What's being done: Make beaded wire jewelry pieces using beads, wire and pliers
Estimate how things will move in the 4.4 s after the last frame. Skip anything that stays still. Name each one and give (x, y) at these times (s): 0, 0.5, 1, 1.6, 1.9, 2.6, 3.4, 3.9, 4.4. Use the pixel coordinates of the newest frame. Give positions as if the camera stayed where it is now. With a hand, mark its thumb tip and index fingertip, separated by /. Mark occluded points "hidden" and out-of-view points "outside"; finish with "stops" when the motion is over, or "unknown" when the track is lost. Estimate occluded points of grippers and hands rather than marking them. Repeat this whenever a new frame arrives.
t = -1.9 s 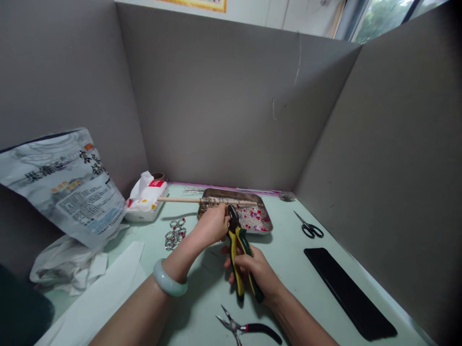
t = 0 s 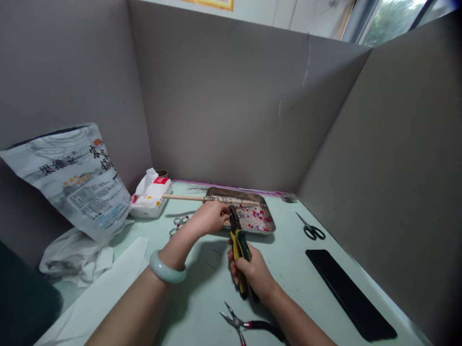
yellow and green cutting pliers: (240, 248) (242, 247) (241, 247) (242, 246) (243, 246) (246, 255) (280, 234) (286, 245) (286, 245)
beaded wire strand: hidden hidden hidden (229, 224) (230, 216) (228, 212) (217, 262) (222, 266) (222, 267)
left hand: (228, 217)/(228, 223) (235, 220)/(236, 223) (231, 220)/(231, 223) (238, 219)/(236, 226) (233, 219)/(228, 225) (226, 214)/(223, 220) (215, 261)/(213, 266) (219, 265)/(216, 271) (220, 266)/(216, 271)
right hand: (236, 262)/(231, 251) (238, 261)/(235, 254) (237, 262)/(234, 252) (239, 264)/(236, 254) (238, 263)/(234, 252) (251, 263)/(234, 247) (278, 242)/(283, 238) (303, 242)/(313, 243) (325, 276)/(341, 268)

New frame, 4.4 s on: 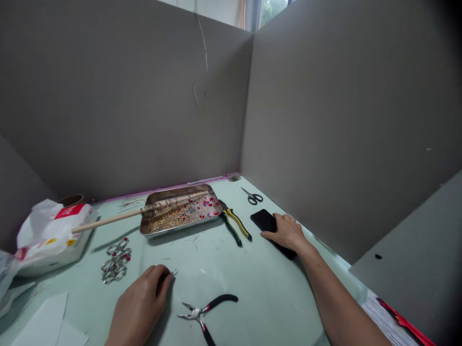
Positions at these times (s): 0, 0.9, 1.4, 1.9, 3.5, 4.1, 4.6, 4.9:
beaded wire strand: (173, 274) hidden hidden (181, 263) (171, 274) stops
right hand: (264, 232)/(273, 220) (264, 231)/(274, 213) (199, 268)/(204, 260) (177, 341)/(185, 325) (181, 317)/(171, 317) unknown

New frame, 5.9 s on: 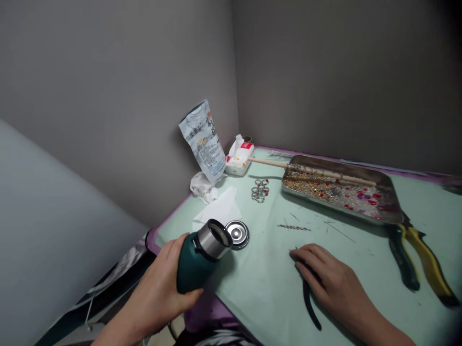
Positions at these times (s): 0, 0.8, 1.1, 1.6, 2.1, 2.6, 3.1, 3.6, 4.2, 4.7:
teal thermos bottle: (200, 258) (207, 252) (209, 250) (210, 250) (209, 249) (179, 229) (173, 186) (174, 181) (178, 183) (178, 183)
left hand: (192, 281)/(195, 236) (196, 273)/(201, 233) (199, 272)/(203, 233) (199, 271)/(205, 234) (198, 271)/(205, 234) (186, 248)/(175, 205) (191, 197)/(159, 181) (194, 185)/(155, 179) (238, 249)/(227, 219) (236, 246)/(229, 215)

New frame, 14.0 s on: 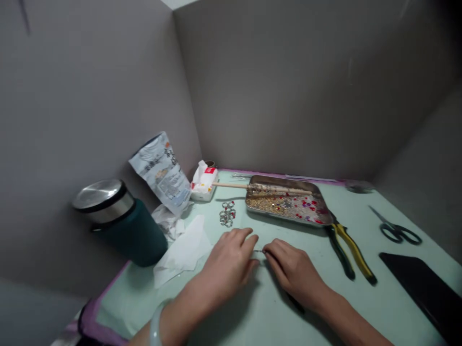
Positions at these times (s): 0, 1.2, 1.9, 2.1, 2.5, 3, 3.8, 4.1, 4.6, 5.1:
flat white tissue sheet: (183, 251) (198, 234) (243, 325) (190, 287) (222, 263) (184, 262) (193, 285) (172, 273) stops
beaded wire strand: (259, 251) (283, 244) (281, 248) (282, 248) (281, 248) (283, 246) (280, 249) (282, 247) (288, 241) (284, 241)
left hand: (252, 256)/(257, 241) (202, 248)/(201, 248) outside (201, 338)/(213, 300) (246, 298)/(242, 266) (192, 275)/(209, 270) (199, 277)/(202, 271) (260, 253)/(261, 248) (289, 244)/(286, 253) (284, 243)/(286, 256)
right hand: (269, 254)/(265, 257) (294, 233)/(289, 238) (289, 238)/(286, 242) (289, 238)/(286, 242) (287, 239)/(285, 244) (290, 236)/(287, 242) (289, 238)/(286, 244) (294, 238)/(288, 243) (294, 231)/(288, 240) (293, 230)/(288, 241)

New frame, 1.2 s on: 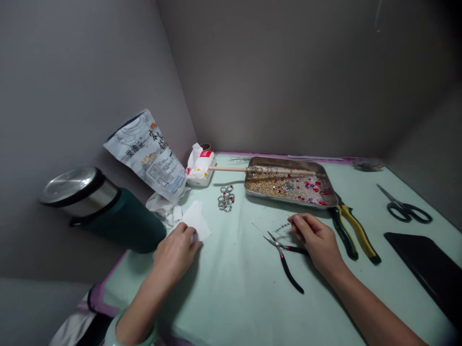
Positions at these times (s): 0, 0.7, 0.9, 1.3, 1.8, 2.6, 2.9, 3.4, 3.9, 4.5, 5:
flat white tissue sheet: (193, 221) (242, 303) (189, 270) (220, 246) (181, 248) (193, 268) (171, 259) stops
left hand: (198, 235)/(199, 234) outside/(271, 340) (200, 318)/(211, 284) (245, 280)/(240, 250) (190, 261)/(207, 255) (196, 263)/(199, 257) (258, 239)/(260, 233) (290, 227)/(286, 237) (284, 227)/(285, 239) (288, 231)/(291, 242) (283, 228)/(288, 236)
right hand: (295, 216)/(290, 221) (290, 221)/(286, 224) (289, 221)/(286, 225) (288, 222)/(285, 226) (290, 219)/(287, 225) (289, 221)/(286, 227) (295, 221)/(289, 226) (295, 215)/(289, 223) (294, 214)/(288, 225) (303, 214)/(293, 224) (297, 217)/(292, 224)

